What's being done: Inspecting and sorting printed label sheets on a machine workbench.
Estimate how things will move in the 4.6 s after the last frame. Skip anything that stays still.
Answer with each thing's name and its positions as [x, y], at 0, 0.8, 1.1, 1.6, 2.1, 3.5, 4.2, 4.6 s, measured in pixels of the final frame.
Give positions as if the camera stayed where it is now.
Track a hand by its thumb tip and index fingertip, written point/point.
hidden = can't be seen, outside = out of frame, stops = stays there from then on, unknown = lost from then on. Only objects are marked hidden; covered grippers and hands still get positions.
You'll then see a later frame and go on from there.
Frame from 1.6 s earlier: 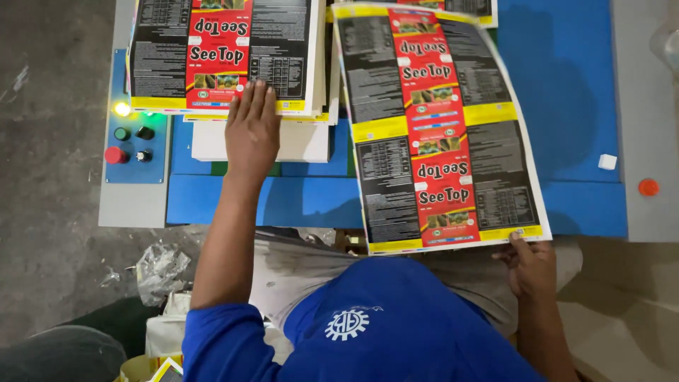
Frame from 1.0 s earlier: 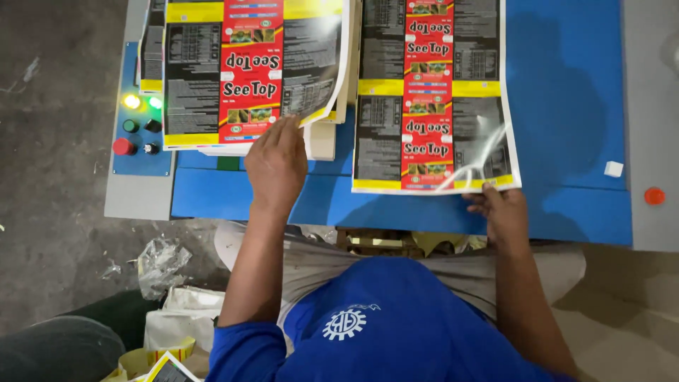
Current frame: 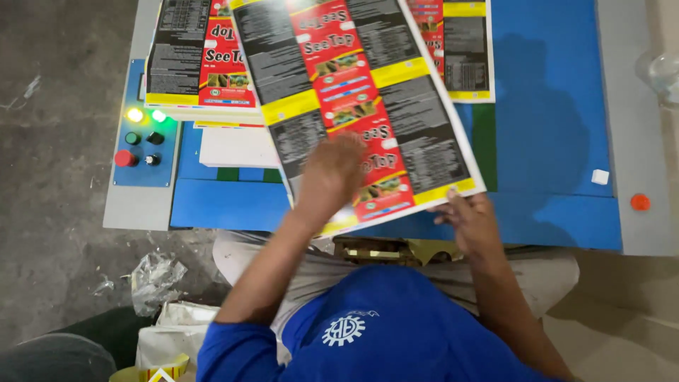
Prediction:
printed See Top label sheet: [346, 91] [432, 137] [425, 110] [425, 35] [425, 35] hidden hidden hidden
printed See Top label sheet: [214, 27] [214, 27] [239, 39] [230, 8] [283, 29] [418, 85] [466, 18] [466, 18]
printed See Top label sheet: hidden hidden hidden hidden [191, 76] [277, 35] [336, 64] [407, 96]
left hand: [361, 169]/[360, 146] [280, 117]/[276, 104] [286, 123]/[273, 98] [256, 110]/[252, 110] [343, 165]/[348, 144] [291, 135]/[290, 132] [376, 195]/[381, 181] [302, 114]/[288, 87]
right hand: [449, 193]/[443, 186] [501, 246]/[497, 239] [483, 210]/[479, 204] [477, 160]/[474, 156] [403, 180]/[396, 161] [473, 169]/[469, 167] [416, 185]/[408, 172] [482, 212]/[480, 211]

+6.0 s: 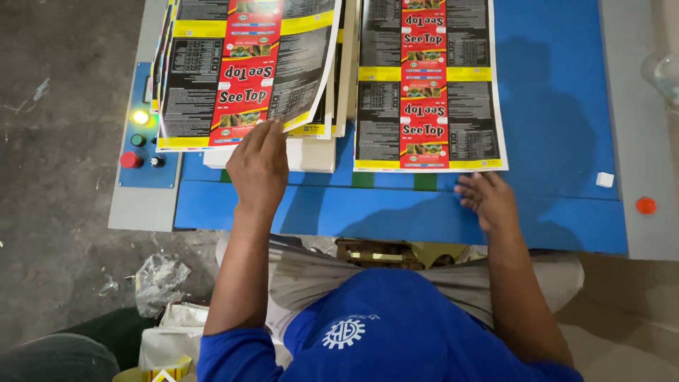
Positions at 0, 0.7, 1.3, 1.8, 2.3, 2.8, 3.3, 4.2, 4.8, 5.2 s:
printed See Top label sheet: [253, 32] [355, 95] [441, 146] [428, 119] [466, 39] [466, 39] [466, 39] hidden hidden hidden
printed See Top label sheet: hidden [227, 33] [259, 49] [277, 49] [281, 53] [364, 88] [432, 132] [428, 101] [455, 40] [455, 40]
printed See Top label sheet: hidden hidden hidden [178, 54] [178, 54] [178, 54] [178, 54] [272, 45] [314, 73] [368, 98]
left hand: [280, 134]/[279, 123] [344, 165]/[342, 149] [279, 135]/[278, 118] [306, 150]/[305, 137] [317, 162]/[317, 143] [397, 208]/[394, 179] [311, 143]/[279, 103] [308, 150]/[307, 141] [376, 194]/[375, 180] [338, 147]/[334, 129]
right hand: [474, 177]/[473, 172] [450, 204]/[446, 194] [511, 257]/[510, 248] [490, 218]/[489, 215] [487, 184]/[488, 174] [440, 199]/[437, 188] [498, 242]/[497, 237] [477, 191]/[477, 186] [431, 200]/[426, 185] [463, 206]/[459, 197]

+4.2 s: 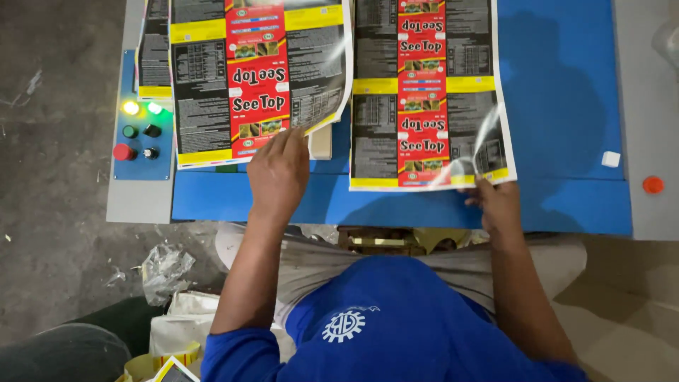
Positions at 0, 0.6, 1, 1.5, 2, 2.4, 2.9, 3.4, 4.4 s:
printed See Top label sheet: [422, 85] [444, 15] [444, 15] [444, 15] hidden hidden hidden hidden hidden
printed See Top label sheet: [256, 30] [300, 58] [360, 84] [431, 127] [423, 118] [422, 76] [423, 30] [423, 30] hidden
printed See Top label sheet: [154, 42] [154, 42] [154, 42] [239, 26] [258, 37] [255, 33] [292, 83] [423, 115] [428, 119]
left hand: [301, 140]/[299, 131] [372, 184]/[371, 170] [332, 136]/[327, 118] [282, 126]/[271, 101] [290, 131]/[290, 121] [293, 134]/[291, 123] [394, 200]/[396, 181] [185, 130]/[171, 129] [221, 141]/[204, 130]
right hand: [477, 176]/[477, 171] [430, 188]/[424, 173] [462, 193]/[458, 184] [505, 238]/[503, 229] [492, 221]/[489, 215] [491, 169]/[487, 165] [432, 183]/[430, 172] [513, 232]/[520, 213] [506, 219]/[510, 201]

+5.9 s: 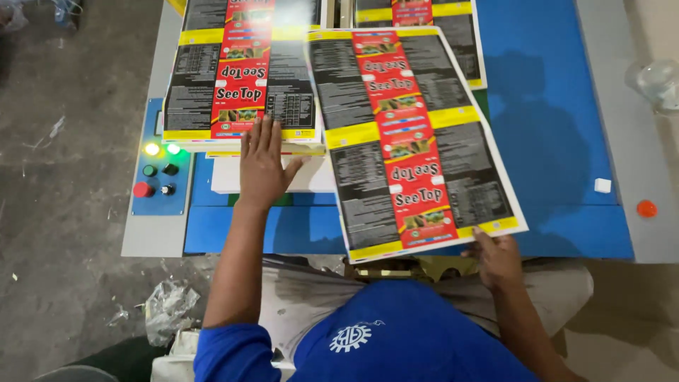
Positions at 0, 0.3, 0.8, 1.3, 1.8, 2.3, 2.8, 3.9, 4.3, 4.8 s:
printed See Top label sheet: [403, 127] [428, 148] [410, 117] [421, 45] [421, 45] [421, 45] hidden hidden hidden hidden
printed See Top label sheet: [246, 36] [247, 47] [258, 68] [282, 91] [368, 119] [429, 154] [417, 116] [414, 33] [414, 33] hidden
printed See Top label sheet: hidden hidden [180, 81] [180, 81] [180, 81] [250, 62] [257, 68] [387, 134] [428, 160] [412, 128]
printed See Top label sheet: hidden hidden hidden hidden hidden hidden [172, 90] [172, 90] [253, 49] [257, 68]
left hand: [301, 156]/[279, 126] [284, 152]/[277, 135] [289, 163]/[286, 156] [340, 192]/[338, 182] [339, 170]/[338, 152] [288, 153]/[281, 133] [299, 164]/[299, 154] [300, 143]/[291, 126] [290, 155]/[279, 136] [301, 166]/[296, 159]
right hand: [476, 230]/[473, 227] [494, 249]/[492, 244] [466, 201]/[463, 197] [441, 196]/[440, 182] [461, 216]/[457, 211] [505, 257]/[503, 248] [477, 203]/[475, 197] [489, 233]/[488, 219] [512, 259]/[514, 244] [486, 214]/[487, 206]

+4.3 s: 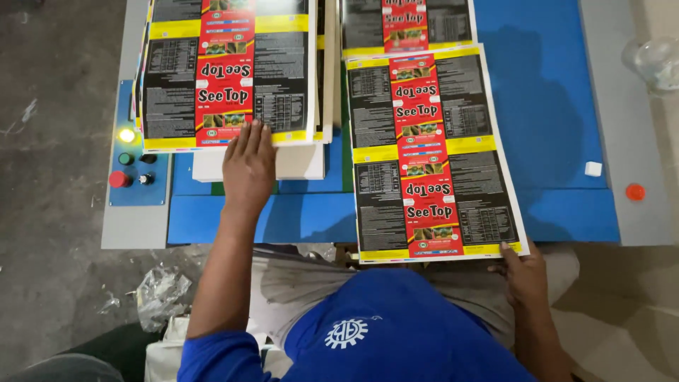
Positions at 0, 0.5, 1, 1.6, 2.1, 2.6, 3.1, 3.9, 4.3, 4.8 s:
printed See Top label sheet: [421, 150] [403, 115] [402, 13] [402, 13] [402, 13] hidden hidden hidden hidden hidden
printed See Top label sheet: [227, 30] [232, 52] [213, 59] [314, 93] [422, 130] [407, 114] [407, 14] [407, 14] [407, 14] hidden
printed See Top label sheet: hidden hidden [269, 73] [269, 73] [229, 43] [243, 52] [245, 64] [397, 113] [421, 138] [400, 86]
printed See Top label sheet: hidden hidden hidden hidden hidden hidden [147, 61] [147, 61] [228, 40] [238, 57]
left hand: [275, 145]/[262, 125] [287, 158]/[281, 150] [219, 142]/[217, 125] [371, 200]/[368, 174] [265, 164]/[261, 149] [270, 152]/[268, 141] [285, 169]/[284, 156] [277, 125]/[257, 97] [265, 143]/[263, 126] [279, 160]/[277, 143]
right hand: [503, 243]/[504, 228] [477, 199]/[478, 190] [466, 170]/[470, 161] [417, 188]/[412, 179] [498, 236]/[496, 230] [471, 205]/[470, 201] [457, 168]/[457, 159] [486, 218]/[487, 210] [492, 235]/[490, 229] [465, 162]/[463, 162]

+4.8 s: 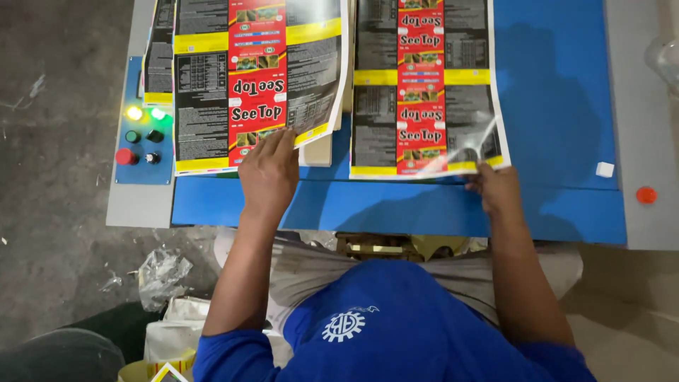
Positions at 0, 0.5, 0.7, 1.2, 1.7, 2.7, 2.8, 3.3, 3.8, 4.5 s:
printed See Top label sheet: [420, 77] [429, 6] [429, 6] [429, 6] hidden hidden hidden hidden hidden hidden
printed See Top label sheet: [258, 39] [283, 68] [320, 83] [426, 117] [423, 117] [426, 15] [426, 15] [426, 15] hidden hidden
printed See Top label sheet: [158, 48] [158, 48] [158, 48] [158, 48] [246, 36] [317, 87] [333, 89] [433, 127] [423, 112] [409, 15]
printed See Top label sheet: hidden hidden hidden hidden hidden [198, 23] [198, 23] [198, 23] [258, 37] [287, 61]
left hand: [291, 148]/[291, 130] [342, 180]/[348, 160] [386, 205]/[388, 176] [304, 124]/[277, 88] [280, 118]/[278, 110] [398, 207]/[399, 188] [385, 188]/[382, 169] [294, 128]/[269, 94] [292, 131]/[291, 124] [357, 181]/[358, 164]
right hand: [479, 160]/[477, 161] [429, 184]/[427, 165] [416, 191]/[410, 176] [507, 226]/[510, 210] [491, 214]/[495, 200] [421, 192]/[416, 182] [439, 191]/[435, 183] [510, 236]/[510, 224] [490, 211]/[491, 205] [438, 186]/[436, 169]

